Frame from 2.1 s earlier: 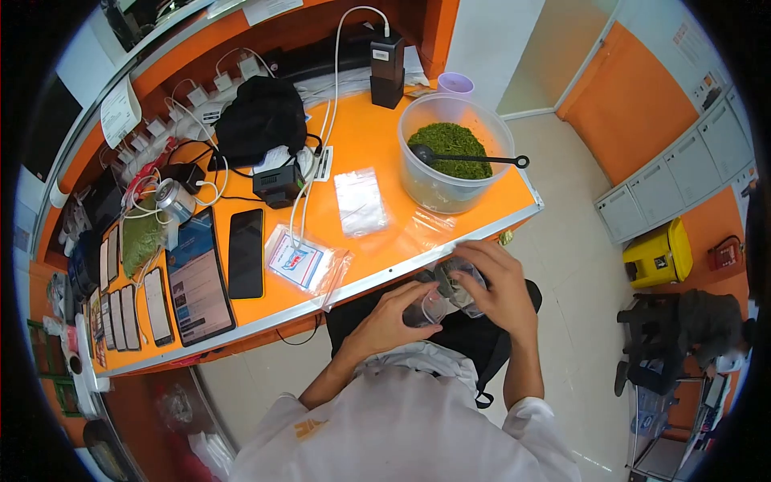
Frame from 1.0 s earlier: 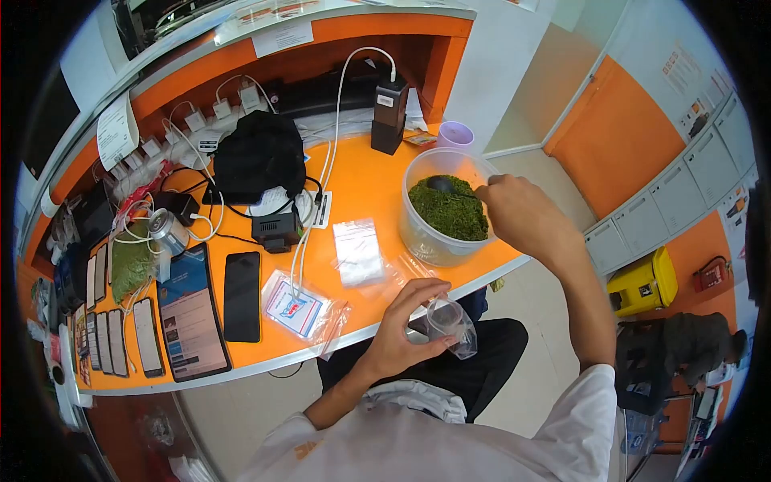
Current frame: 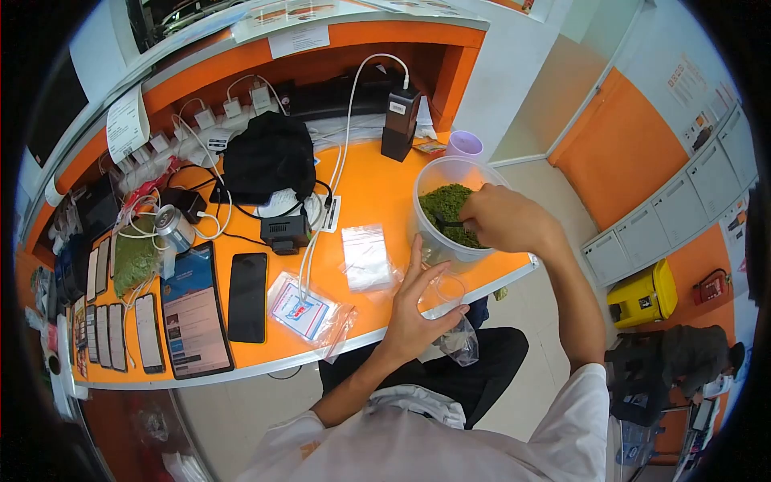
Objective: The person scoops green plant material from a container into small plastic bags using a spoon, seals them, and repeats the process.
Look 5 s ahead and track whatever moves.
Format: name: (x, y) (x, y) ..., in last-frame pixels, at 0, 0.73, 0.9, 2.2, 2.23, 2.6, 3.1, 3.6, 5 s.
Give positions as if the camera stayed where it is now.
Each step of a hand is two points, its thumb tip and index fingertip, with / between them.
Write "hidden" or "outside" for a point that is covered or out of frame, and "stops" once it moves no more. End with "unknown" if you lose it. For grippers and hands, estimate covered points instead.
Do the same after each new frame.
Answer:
black measuring spoon: (458, 224) (502, 214) (506, 213) (497, 187) (494, 187) (489, 172) (515, 165) (472, 220) (472, 220)
small clear zip bag: (442, 295) (416, 295) (419, 287) (477, 187) (478, 187) (471, 174) (457, 157) (451, 166) (485, 315)
left hand: (460, 310)/(451, 264) (436, 311)/(428, 259) (437, 305)/(432, 244) (479, 210)/(500, 167) (481, 209)/(502, 165) (479, 197)/(483, 150) (480, 175)/(475, 144) (486, 166)/(450, 100) (484, 286)/(484, 283)
right hand: (477, 226)/(473, 223) (521, 222)/(527, 227) (527, 220)/(534, 226) (529, 202)/(534, 208) (527, 201)/(530, 205) (527, 192)/(521, 180) (571, 199)/(565, 187) (492, 204)/(492, 172) (507, 298)/(506, 292)

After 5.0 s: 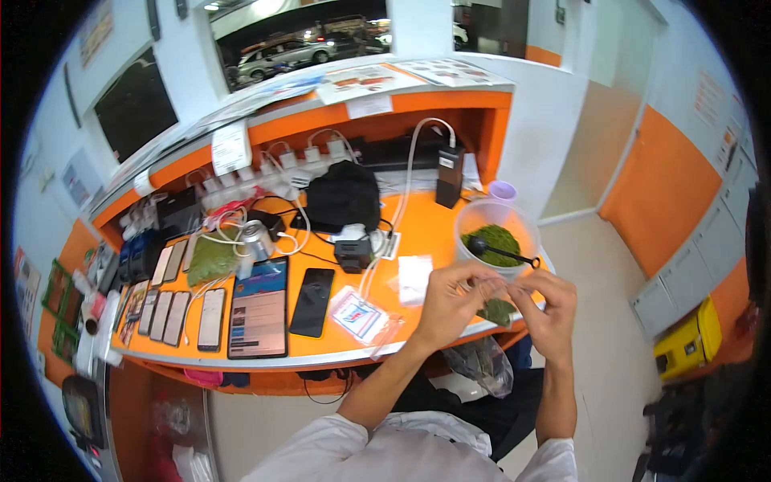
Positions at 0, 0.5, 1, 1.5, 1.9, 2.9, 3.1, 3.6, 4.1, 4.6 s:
small clear zip bag: (496, 305) (501, 365) (499, 373) hidden hidden hidden hidden hidden hidden hidden
small clear zip bag: (456, 303) (456, 303) (456, 303) (456, 303) (453, 305) (500, 337) (503, 343) (494, 350) (478, 357) (471, 361)
left hand: (495, 282)/(497, 282) (500, 351)/(504, 351) (478, 384)/(487, 374) (329, 368)/(340, 364) (261, 392)/(259, 383) (401, 384)/(409, 377) (465, 356)/(471, 351) (481, 359)/(482, 358) (476, 360)/(477, 360) (470, 361)/(471, 361)
right hand: (512, 290)/(512, 285) (512, 368)/(518, 366) (515, 376)/(515, 373) (467, 341)/(470, 333) (442, 328)/(460, 320) (511, 344)/(503, 342) (517, 352)/(510, 349) (506, 353)/(509, 347) (476, 371)/(483, 358) (470, 372)/(476, 360)

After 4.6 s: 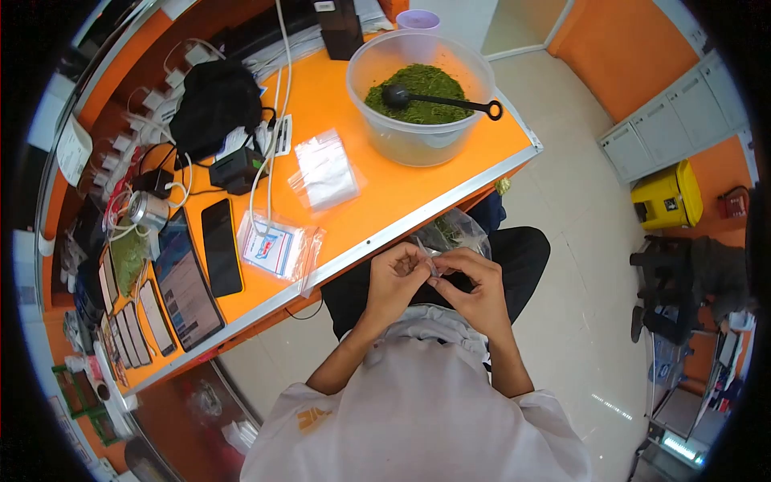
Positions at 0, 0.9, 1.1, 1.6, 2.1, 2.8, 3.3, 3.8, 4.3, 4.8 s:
black measuring spoon: (442, 101) (442, 101) (442, 101) (442, 101) (442, 101) (442, 101) (442, 101) (442, 101) (426, 76) (428, 101)
small clear zip bag: (430, 263) (429, 277) (428, 268) (435, 269) (430, 260) (445, 260) (451, 274) (422, 245) (421, 196) (429, 188)
left hand: (429, 262)/(430, 262) (425, 278)/(424, 280) (426, 277)/(421, 280) (426, 278)/(419, 281) (411, 266)/(406, 271) (424, 251)/(432, 265) (445, 287)/(433, 240) (434, 280)/(432, 218) (433, 217)/(410, 168) (436, 205)/(407, 165)
right hand: (433, 281)/(436, 262) (432, 286)/(425, 276) (432, 280)/(429, 271) (438, 276)/(437, 267) (441, 265)/(444, 256) (462, 276)/(456, 256) (475, 296)/(474, 268) (512, 170)/(518, 146) (462, 76)/(449, 74) (436, 101)/(418, 100)

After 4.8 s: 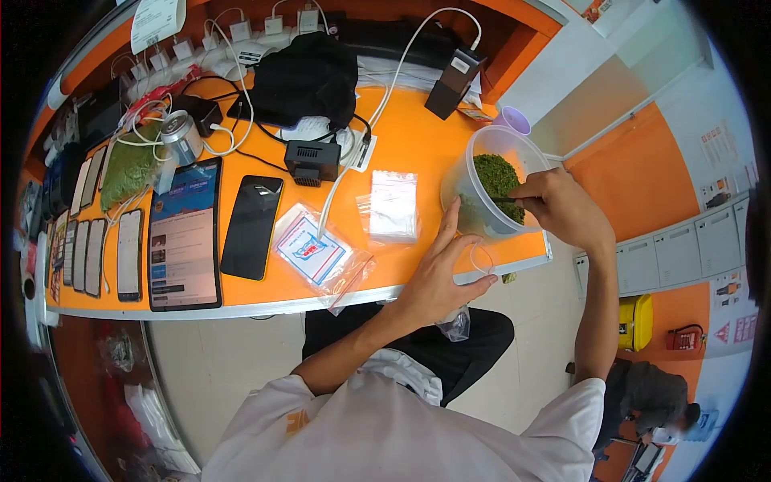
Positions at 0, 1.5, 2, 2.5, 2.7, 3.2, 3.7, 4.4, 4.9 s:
black measuring spoon: (510, 199) (551, 198) (566, 186) (552, 160) (548, 163) (570, 175) (602, 181) (555, 224) (555, 224)
small clear zip bag: (473, 261) (504, 177) (514, 162) (524, 150) (525, 154) (526, 153) (519, 127) (574, 166) (613, 217)
left hand: (489, 280)/(481, 241) (512, 201)/(525, 145) (510, 180)/(530, 143) (531, 176)/(544, 114) (529, 188)/(530, 135) (539, 186)/(536, 141) (541, 140)/(536, 117) (556, 196)/(563, 189) (601, 223)/(595, 195)
right hand: (524, 206)/(511, 197) (565, 206)/(573, 212) (579, 195)/(587, 203) (572, 170)/(565, 160) (569, 177)/(561, 168) (582, 184)/(573, 171) (615, 198)/(611, 186) (618, 169)/(610, 170) (656, 215)/(648, 216)

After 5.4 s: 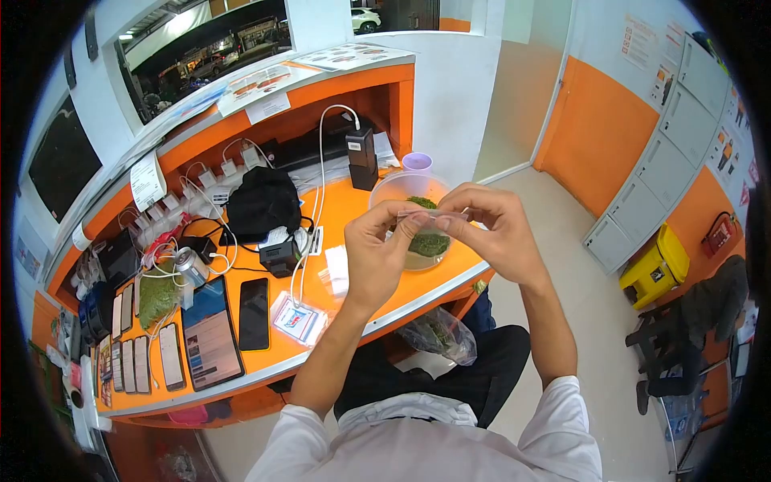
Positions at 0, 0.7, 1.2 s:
small clear zip bag: (426, 233) (442, 317) (460, 370)
left hand: (423, 216)/(425, 215) (435, 303)/(445, 303) (455, 348)/(459, 348)
right hand: (441, 221)/(439, 220) (455, 311)/(469, 315) (459, 369)/(458, 367)

